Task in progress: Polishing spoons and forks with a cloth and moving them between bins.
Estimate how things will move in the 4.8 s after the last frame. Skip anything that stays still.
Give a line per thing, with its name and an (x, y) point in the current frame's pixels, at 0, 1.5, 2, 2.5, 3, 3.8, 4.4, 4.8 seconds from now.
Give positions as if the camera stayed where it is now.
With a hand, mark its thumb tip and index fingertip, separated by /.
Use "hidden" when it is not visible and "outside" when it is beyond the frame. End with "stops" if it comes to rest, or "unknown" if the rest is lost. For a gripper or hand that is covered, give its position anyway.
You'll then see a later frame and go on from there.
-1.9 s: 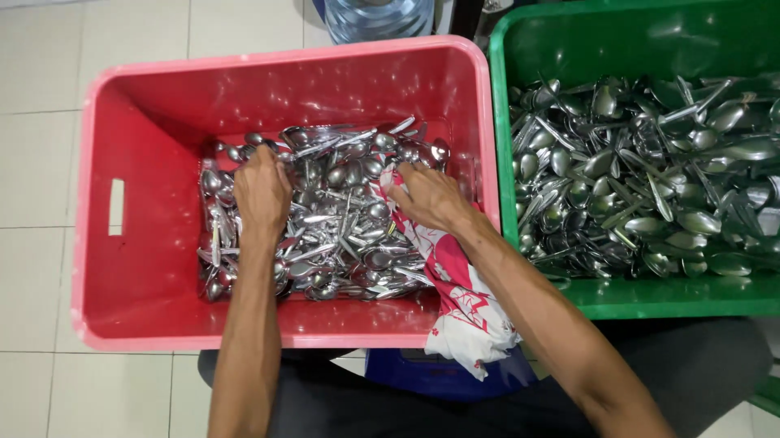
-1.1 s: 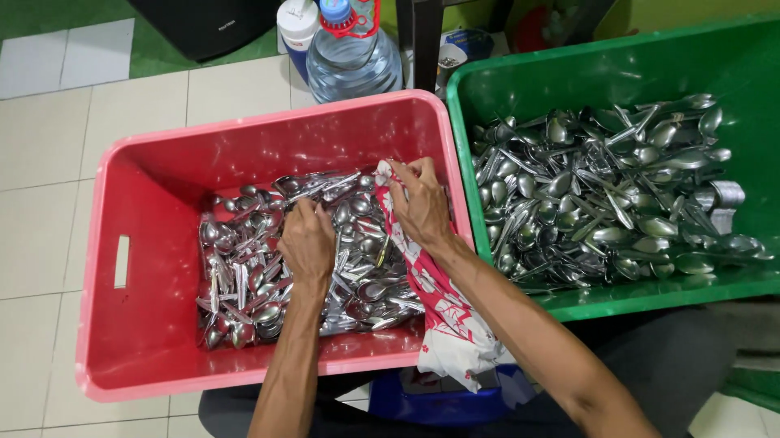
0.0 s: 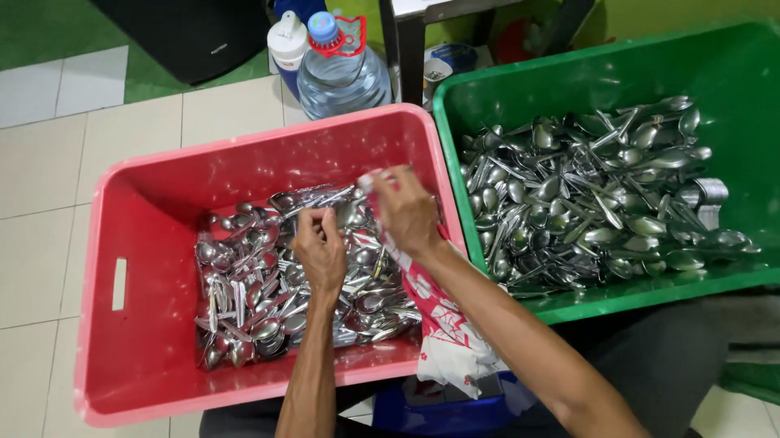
steel spoon: (341, 212) (342, 236) (333, 235) (376, 168) (335, 207) (375, 216) (365, 207) (353, 207)
left hand: (326, 211)/(330, 215) (314, 217)/(316, 221) (293, 215)/(295, 215) (398, 235)/(396, 242) (348, 207)/(367, 197) (371, 228)/(379, 245) (363, 228)/(378, 240) (353, 223)/(364, 224)
right hand: (380, 187)/(373, 181) (351, 253)/(360, 258) (367, 248)/(370, 249) (387, 190)/(396, 203) (356, 224)/(366, 230) (386, 197)/(385, 197) (380, 200)/(377, 184) (403, 177)/(401, 166)

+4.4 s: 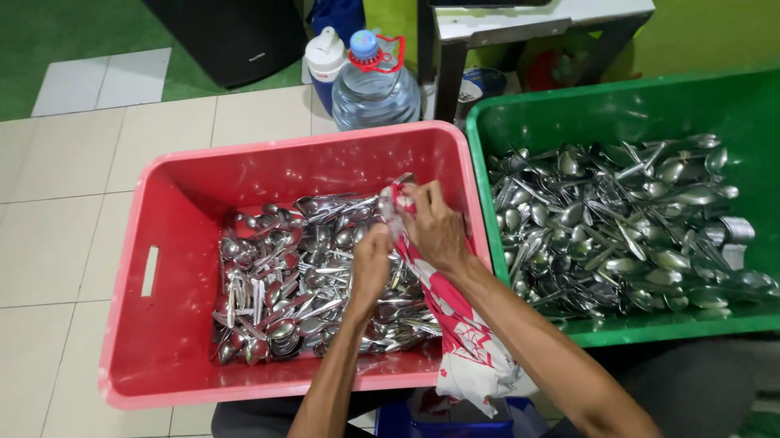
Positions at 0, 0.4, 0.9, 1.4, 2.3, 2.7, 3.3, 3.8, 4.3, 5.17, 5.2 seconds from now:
red and white patterned cloth: (456, 316) (460, 316) (459, 312) (455, 309) (460, 307) (460, 321) (453, 318) (447, 332) (451, 332) stops
steel spoon: (390, 214) (378, 213) (399, 222) (398, 225) (387, 213) (384, 213) (403, 206) (357, 242) (365, 236) (338, 244) (327, 244)
left hand: (386, 234)/(400, 248) (377, 229)/(387, 231) (390, 237)/(397, 257) (393, 241)/(391, 251) (385, 233)/(399, 242) (379, 231)/(388, 245) (400, 231)/(404, 228) (319, 192)/(342, 206) (335, 192)/(358, 201) (289, 220)/(292, 220) (280, 222)/(281, 222)
right hand: (404, 209)/(403, 193) (430, 189)/(429, 177) (427, 185)/(421, 172) (419, 189)/(419, 187) (439, 185)/(440, 171) (400, 214)/(395, 214) (402, 197)/(401, 207) (373, 260)/(377, 264) (381, 221)/(370, 214) (381, 274)/(386, 267) (384, 279)/(389, 270)

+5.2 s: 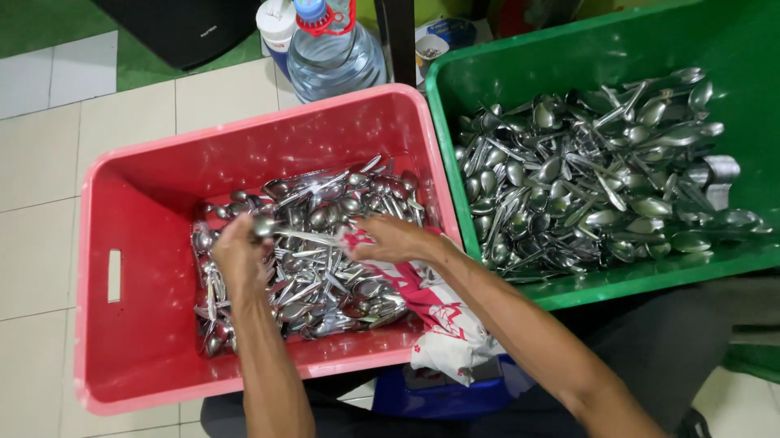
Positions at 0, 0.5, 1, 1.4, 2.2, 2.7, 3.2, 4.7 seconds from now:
red and white patterned cloth: (431, 304) (443, 323) (442, 313) (448, 305) (438, 308) (434, 297) (444, 311) (434, 295)
steel spoon: (297, 234) (497, 149) hidden hidden hidden hidden hidden hidden
steel spoon: hidden hidden hidden hidden (291, 220) (334, 205) (336, 209) (350, 169)
left hand: (243, 216)/(246, 216) (377, 178)/(379, 155) (269, 239)/(268, 243) (248, 211)/(240, 215) (315, 236)/(309, 238) (305, 226)/(307, 231) (297, 226)/(301, 227) (389, 274)/(391, 268)
right hand: (355, 264)/(363, 253) (371, 263)/(382, 257) (375, 263)/(383, 252) (377, 261)/(385, 251) (376, 254)/(384, 245) (386, 184)/(384, 172) (362, 197)/(351, 181) (366, 191)/(375, 202)

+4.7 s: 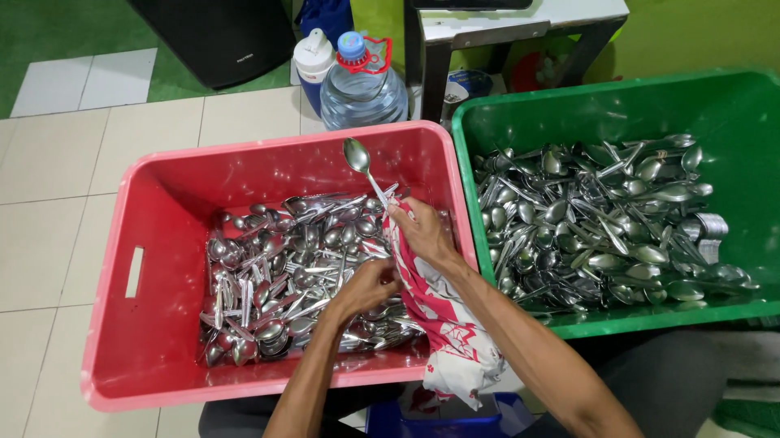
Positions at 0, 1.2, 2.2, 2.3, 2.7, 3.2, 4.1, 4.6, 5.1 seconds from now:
red and white patterned cloth: (444, 314) (444, 324) (437, 304) (441, 319) (436, 305) (438, 317) (435, 312) (435, 305) (426, 301)
steel spoon: (375, 187) (377, 225) (381, 226) (379, 226) (369, 217) (369, 227) (379, 224) (360, 219) (358, 221)
left hand: (399, 292)/(400, 286) (373, 234)/(385, 255) (372, 243)/(382, 247) (371, 242)/(380, 245) (356, 235)/(371, 239) (359, 238)/(374, 234) (366, 241)/(376, 236) (365, 231)/(367, 237) (365, 230)/(369, 234)
right hand: (388, 209)/(395, 220) (388, 221)/(380, 213) (410, 196)/(407, 183) (401, 203)/(392, 193) (414, 196)/(413, 181) (392, 210)/(388, 191) (400, 187)/(400, 182) (388, 221)/(382, 219) (396, 207)/(386, 210)

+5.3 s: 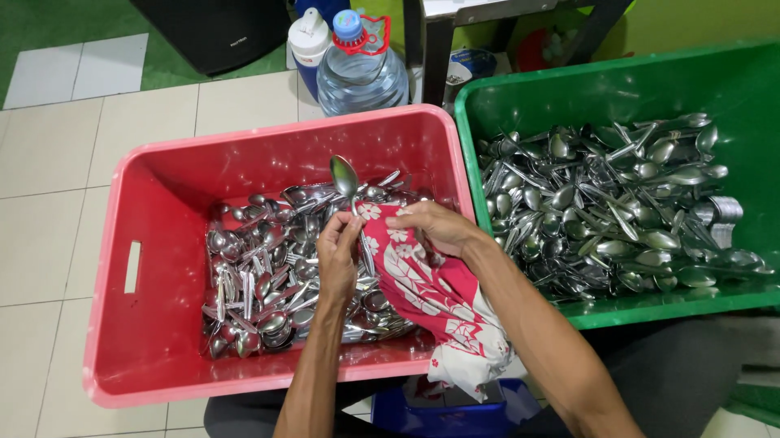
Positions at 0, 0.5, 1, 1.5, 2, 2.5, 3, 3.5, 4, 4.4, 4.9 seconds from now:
red and white patterned cloth: (431, 292) (431, 277) (425, 269) (439, 290) (441, 299) (436, 300) (429, 306) (441, 303) (449, 321) (457, 308) (447, 317)
steel spoon: (355, 209) (344, 212) (332, 216) (382, 222) (366, 216) (369, 207) (347, 227) (362, 205) (379, 206) (378, 215) (302, 227)
left hand: (360, 219)/(364, 224) (349, 216)/(351, 223) (331, 221)/(333, 223) (386, 230)/(387, 237) (382, 231)/(374, 240) (364, 190)/(395, 199) (311, 191)/(340, 200) (367, 204)/(387, 198) (375, 215)/(392, 232) (376, 224)/(385, 227) (300, 230)/(311, 225)
right hand: (394, 225)/(389, 226) (401, 207)/(388, 208) (410, 187)/(402, 192) (386, 208)/(388, 197) (383, 210)/(382, 213) (375, 216)/(373, 215) (358, 240)/(365, 218) (379, 228)/(372, 227) (382, 212)/(383, 198) (420, 180)/(422, 174) (385, 217)/(384, 212)

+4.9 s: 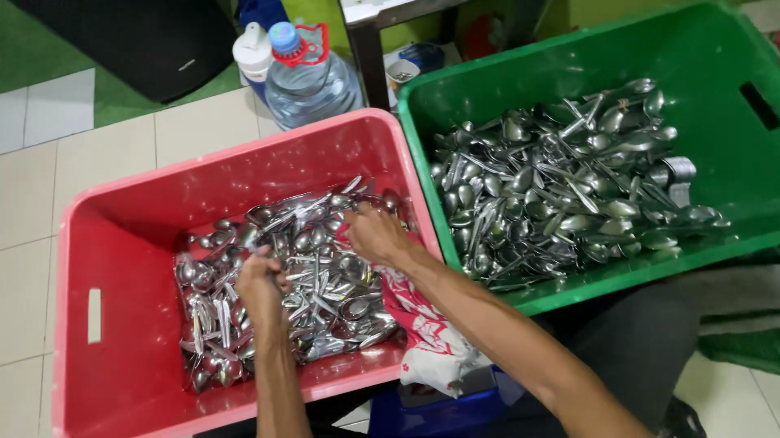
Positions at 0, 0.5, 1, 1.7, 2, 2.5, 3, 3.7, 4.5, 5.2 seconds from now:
steel spoon: hidden hidden (279, 262) (271, 248) (291, 244) (323, 238) (329, 236) (328, 234) (338, 236) (333, 240)
left hand: (261, 260)/(271, 254) (328, 217)/(325, 200) (309, 278)/(303, 281) (294, 260)/(288, 250) (289, 257)/(302, 268) (319, 251)/(331, 263) (323, 249)/(337, 266) (322, 252)/(334, 267) (329, 248)/(339, 265) (329, 254)/(334, 262)
right hand: (348, 236)/(346, 230) (349, 235)/(349, 227) (351, 235)/(352, 226) (350, 226)/(349, 219) (350, 223)/(352, 214) (339, 204)/(341, 202) (344, 204)/(346, 204) (347, 203)/(349, 201) (352, 199)/(340, 189) (336, 217)/(331, 215)

